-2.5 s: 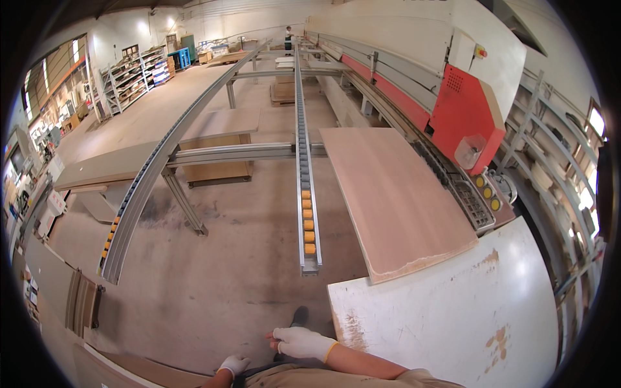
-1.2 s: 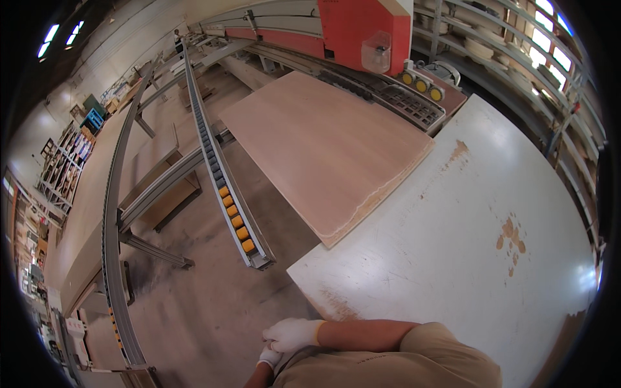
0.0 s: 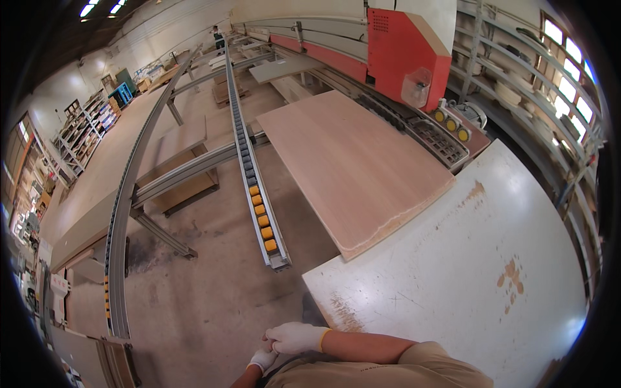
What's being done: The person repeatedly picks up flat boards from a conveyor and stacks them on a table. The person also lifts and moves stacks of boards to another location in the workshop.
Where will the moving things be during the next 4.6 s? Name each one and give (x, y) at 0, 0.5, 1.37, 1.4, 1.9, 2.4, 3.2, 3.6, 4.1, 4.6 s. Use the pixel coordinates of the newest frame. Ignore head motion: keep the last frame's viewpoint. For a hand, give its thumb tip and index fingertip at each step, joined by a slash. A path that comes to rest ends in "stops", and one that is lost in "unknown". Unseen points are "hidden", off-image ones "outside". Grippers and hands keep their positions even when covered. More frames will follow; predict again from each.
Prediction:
gray-brown board with white label: (284, 68) (284, 68) (284, 68) (284, 68) (338, 111) (378, 136) (450, 240) (466, 289) outside outside
left hand: (276, 351)/(274, 351) (277, 347)/(274, 349) (275, 256)/(277, 238) (281, 244)/(282, 226) (334, 155)/(324, 141) (358, 184)/(347, 166) (378, 192)/(368, 175) (384, 206)/(367, 213) (430, 346)/(409, 345) (445, 382)/(457, 358)
right hand: (274, 346)/(265, 340) (275, 343)/(271, 342) (275, 346)/(271, 343) (276, 346)/(271, 343) (272, 350)/(274, 347) (260, 343)/(262, 343) (410, 290)/(414, 287) (452, 341)/(452, 332) outside outside

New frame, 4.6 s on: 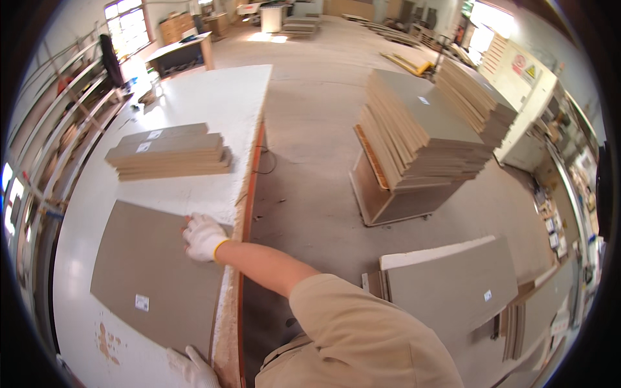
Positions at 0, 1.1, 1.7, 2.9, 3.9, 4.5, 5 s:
gray-brown board with white label: (160, 275) (123, 365) stops
right hand: (186, 247)/(185, 229) (167, 365)/(158, 360) (162, 373)/(156, 371) (158, 356)/(153, 346) (156, 352)/(146, 344) (154, 354)/(143, 347) (156, 369)/(144, 356)

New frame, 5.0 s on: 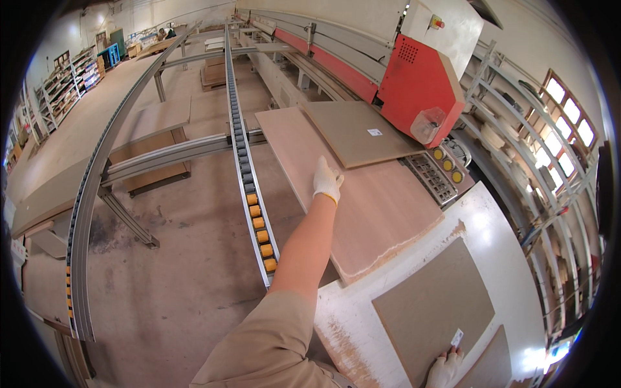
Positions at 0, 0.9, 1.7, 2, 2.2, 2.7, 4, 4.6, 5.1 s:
gray-brown board with white label: (359, 132) (414, 202) (446, 322) (452, 327) (449, 326) (447, 321) (441, 331) (441, 331) hidden
gray-brown board with white label: hidden hidden hidden hidden (424, 158) (424, 158) (399, 175) (441, 237) (455, 326)
left hand: (320, 158)/(325, 162) (419, 234)/(415, 239) (400, 310)/(403, 299) (411, 322)/(416, 317) (376, 350)/(372, 351) (394, 307)/(393, 284) (361, 182)/(358, 184) (415, 269)/(405, 277) (401, 295)/(403, 284)
right hand: (445, 355)/(455, 347) (440, 269)/(438, 262) outside/(437, 382) outside/(448, 384) outside (446, 371)/(460, 360) (429, 340)/(442, 325) (432, 284)/(436, 273) outside/(445, 377)

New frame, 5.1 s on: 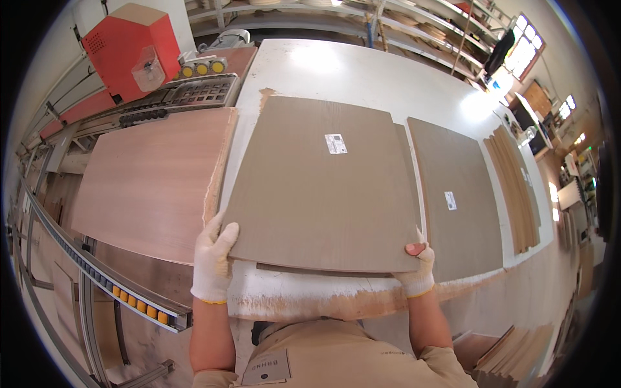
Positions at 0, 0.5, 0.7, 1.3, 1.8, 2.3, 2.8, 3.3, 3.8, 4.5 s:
gray-brown board with white label: (322, 184) (333, 193) (336, 189) (341, 187) (346, 189) (346, 189) (346, 189) (346, 189) hidden hidden
gray-brown board with white label: hidden (41, 180) (41, 180) (41, 180) (41, 180) (104, 141) (104, 162) (177, 203) (346, 206) (331, 197)
left hand: (232, 224)/(234, 207) (270, 228)/(257, 210) (287, 227)/(270, 205) (280, 221)/(269, 206) (117, 187)/(120, 187) (126, 169)/(131, 170) (198, 168)/(201, 173) (168, 209)/(187, 195) (260, 252)/(268, 236) (320, 319)/(319, 322)
right hand: (408, 248)/(396, 218) (438, 230)/(445, 209) (417, 226)/(420, 207) (415, 229)/(421, 213) (415, 233)/(424, 214) (418, 229)/(430, 202) (239, 169)/(234, 167) (309, 196)/(306, 177) (427, 241)/(416, 219) (379, 124)/(380, 120)

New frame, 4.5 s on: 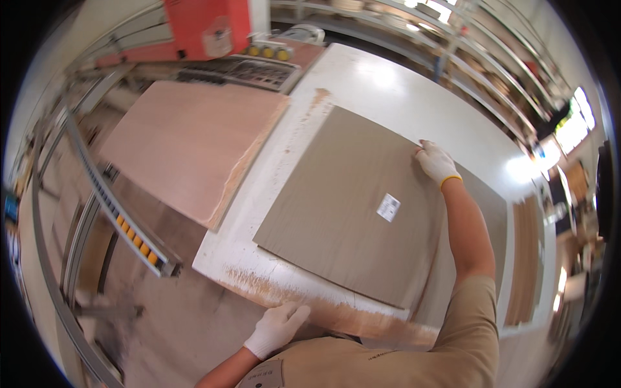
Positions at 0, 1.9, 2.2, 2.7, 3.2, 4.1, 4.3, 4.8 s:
gray-brown board with white label: (354, 202) outside hidden hidden hidden hidden hidden hidden
left hand: (302, 311)/(299, 314) outside unknown
right hand: (419, 150)/(421, 148) (297, 274)/(277, 274) outside unknown

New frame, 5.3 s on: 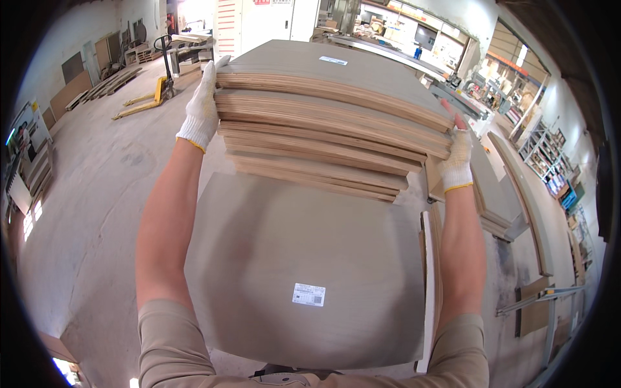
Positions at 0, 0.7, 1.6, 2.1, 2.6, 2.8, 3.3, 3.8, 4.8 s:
gray-brown board with white label: (328, 72) (338, 68) (355, 83) hidden hidden hidden hidden hidden hidden
left hand: (207, 62)/(227, 55) (214, 63)/(225, 61) (158, 98)/(163, 85) unknown
right hand: (457, 114)/(442, 100) (449, 112)/(440, 99) (457, 187)/(473, 164) (475, 358)/(489, 337) unknown

